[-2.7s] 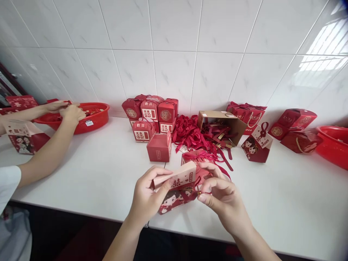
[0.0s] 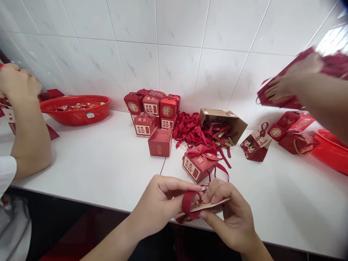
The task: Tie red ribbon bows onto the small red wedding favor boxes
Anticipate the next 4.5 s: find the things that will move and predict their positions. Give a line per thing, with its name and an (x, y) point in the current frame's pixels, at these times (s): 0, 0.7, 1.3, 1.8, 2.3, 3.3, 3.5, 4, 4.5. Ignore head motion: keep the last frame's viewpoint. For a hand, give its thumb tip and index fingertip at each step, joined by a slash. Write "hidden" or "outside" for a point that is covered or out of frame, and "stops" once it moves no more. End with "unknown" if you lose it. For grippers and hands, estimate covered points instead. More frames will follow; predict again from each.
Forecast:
cartoon couple favor box: (200, 207) (200, 198) (195, 203) (204, 206) (221, 172) (238, 138) stops
red favor box with ribbon bow: (200, 164) (200, 164) (200, 164) (200, 164) (200, 164) (196, 173) stops
left hand: (200, 197)/(206, 194) (185, 212)/(199, 202) (187, 216)/(191, 210) (195, 226)/(183, 175) (186, 199)/(184, 171) (202, 147)/(201, 145) (200, 149)/(194, 149) (193, 161)/(193, 164) (187, 159)/(188, 165)
right hand: (201, 211)/(213, 206) (203, 207)/(216, 208) (200, 215)/(214, 217) (212, 214)/(229, 218) unknown

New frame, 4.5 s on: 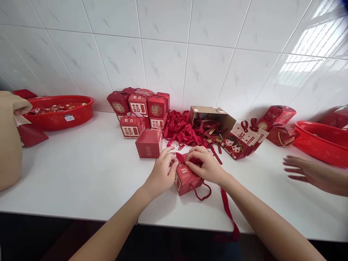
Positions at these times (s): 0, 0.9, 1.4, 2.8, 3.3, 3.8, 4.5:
red favor box with ribbon bow: (188, 175) (242, 167) (248, 165) stops
red leather handle strap: hidden hidden hidden hidden hidden (203, 122) (206, 224)
long red satin ribbon: (227, 205) (227, 205) (223, 193) (186, 162) stops
left hand: (177, 160)/(178, 167) (168, 188)/(168, 177) (169, 194)/(171, 183) (156, 188)/(156, 182) unknown
right hand: (187, 162)/(186, 164) (240, 164)/(249, 152) (229, 210)/(224, 198) unknown

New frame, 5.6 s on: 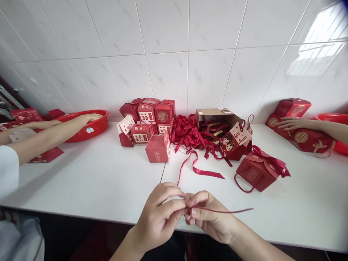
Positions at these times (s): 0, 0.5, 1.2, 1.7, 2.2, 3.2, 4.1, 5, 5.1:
cartoon couple favor box: (126, 131) (126, 131) (109, 134) (193, 185) (198, 189) (202, 186) (207, 193) (206, 197) (206, 198)
red leather handle strap: (217, 210) (219, 227) (226, 228) (231, 228) (210, 225) (187, 185) (193, 193) (192, 208) (192, 210)
left hand: (179, 205)/(187, 210) (171, 198)/(176, 193) (102, 128)/(93, 125) (184, 176)/(184, 173) (192, 180)/(193, 176) (206, 185)/(208, 172) (198, 186)/(206, 182) (194, 198)/(210, 203) (193, 200)/(210, 206)
right hand: (192, 216)/(191, 206) (185, 212)/(186, 206) unknown

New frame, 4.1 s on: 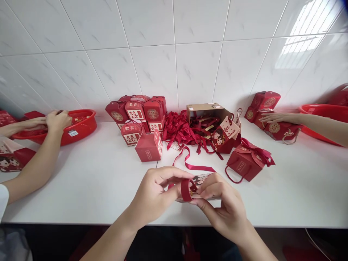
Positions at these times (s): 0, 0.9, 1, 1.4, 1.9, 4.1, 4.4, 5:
cartoon couple favor box: (225, 135) (225, 135) (225, 135) (225, 135) (225, 135) (244, 131) (244, 123) (236, 115)
cartoon couple favor box: (237, 137) (237, 137) (237, 137) (237, 137) (237, 137) (253, 137) (251, 123) (237, 110)
cartoon couple favor box: (198, 188) (197, 194) (197, 195) (192, 194) (194, 188) (218, 164) stops
red leather handle strap: (186, 190) (185, 204) (185, 206) (191, 217) (189, 213) (178, 181) hidden hidden
left hand: (187, 184)/(194, 180) (181, 197)/(196, 201) (180, 199)/(196, 204) (185, 216)/(195, 203) (184, 203)/(190, 199) unknown
right hand: (195, 197)/(203, 200) (195, 203)/(203, 207) (196, 204)/(204, 208) (198, 202)/(203, 206) (199, 200)/(202, 205) (250, 121)/(253, 123) (251, 117)/(248, 114) (246, 115)/(250, 111)

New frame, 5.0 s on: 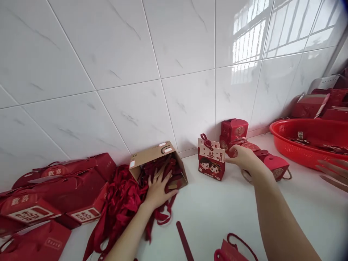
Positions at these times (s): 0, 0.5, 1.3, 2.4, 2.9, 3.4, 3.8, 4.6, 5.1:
cartoon couple favor box: (211, 161) (186, 159) (183, 154) (179, 150) stops
cartoon couple favor box: (213, 146) (213, 146) (213, 146) (204, 149) (192, 150) stops
red favor box with ribbon bow: (231, 253) (231, 253) (231, 253) (231, 253) (231, 253) (235, 256) (188, 161) (180, 170) (180, 170)
cartoon couple favor box: outside outside outside outside outside outside outside outside (240, 196)
left hand: (176, 190)/(172, 172) (168, 192)/(167, 173) (168, 191)/(168, 173) stops
right hand: (223, 159)/(226, 152) (196, 159)/(195, 150) (191, 161)/(192, 161) (210, 156)/(215, 151) (235, 182)/(228, 183) outside/(245, 232) (183, 170)/(193, 158) unknown

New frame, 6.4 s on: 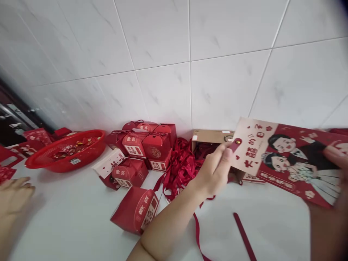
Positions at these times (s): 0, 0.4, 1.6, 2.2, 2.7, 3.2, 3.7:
cartoon couple favor box: (288, 159) outside (249, 135) (253, 135) (248, 137) (250, 138) (251, 138)
red leather handle strap: (234, 146) (280, 119) hidden hidden hidden hidden hidden
left hand: (229, 146)/(239, 139) (243, 195)/(241, 191) (248, 205)/(247, 194) (247, 206)/(248, 196) stops
right hand: (315, 145)/(319, 136) outside (253, 139)/(254, 134) (261, 136)/(264, 131) (242, 132)/(247, 132) (243, 136)/(247, 135) unknown

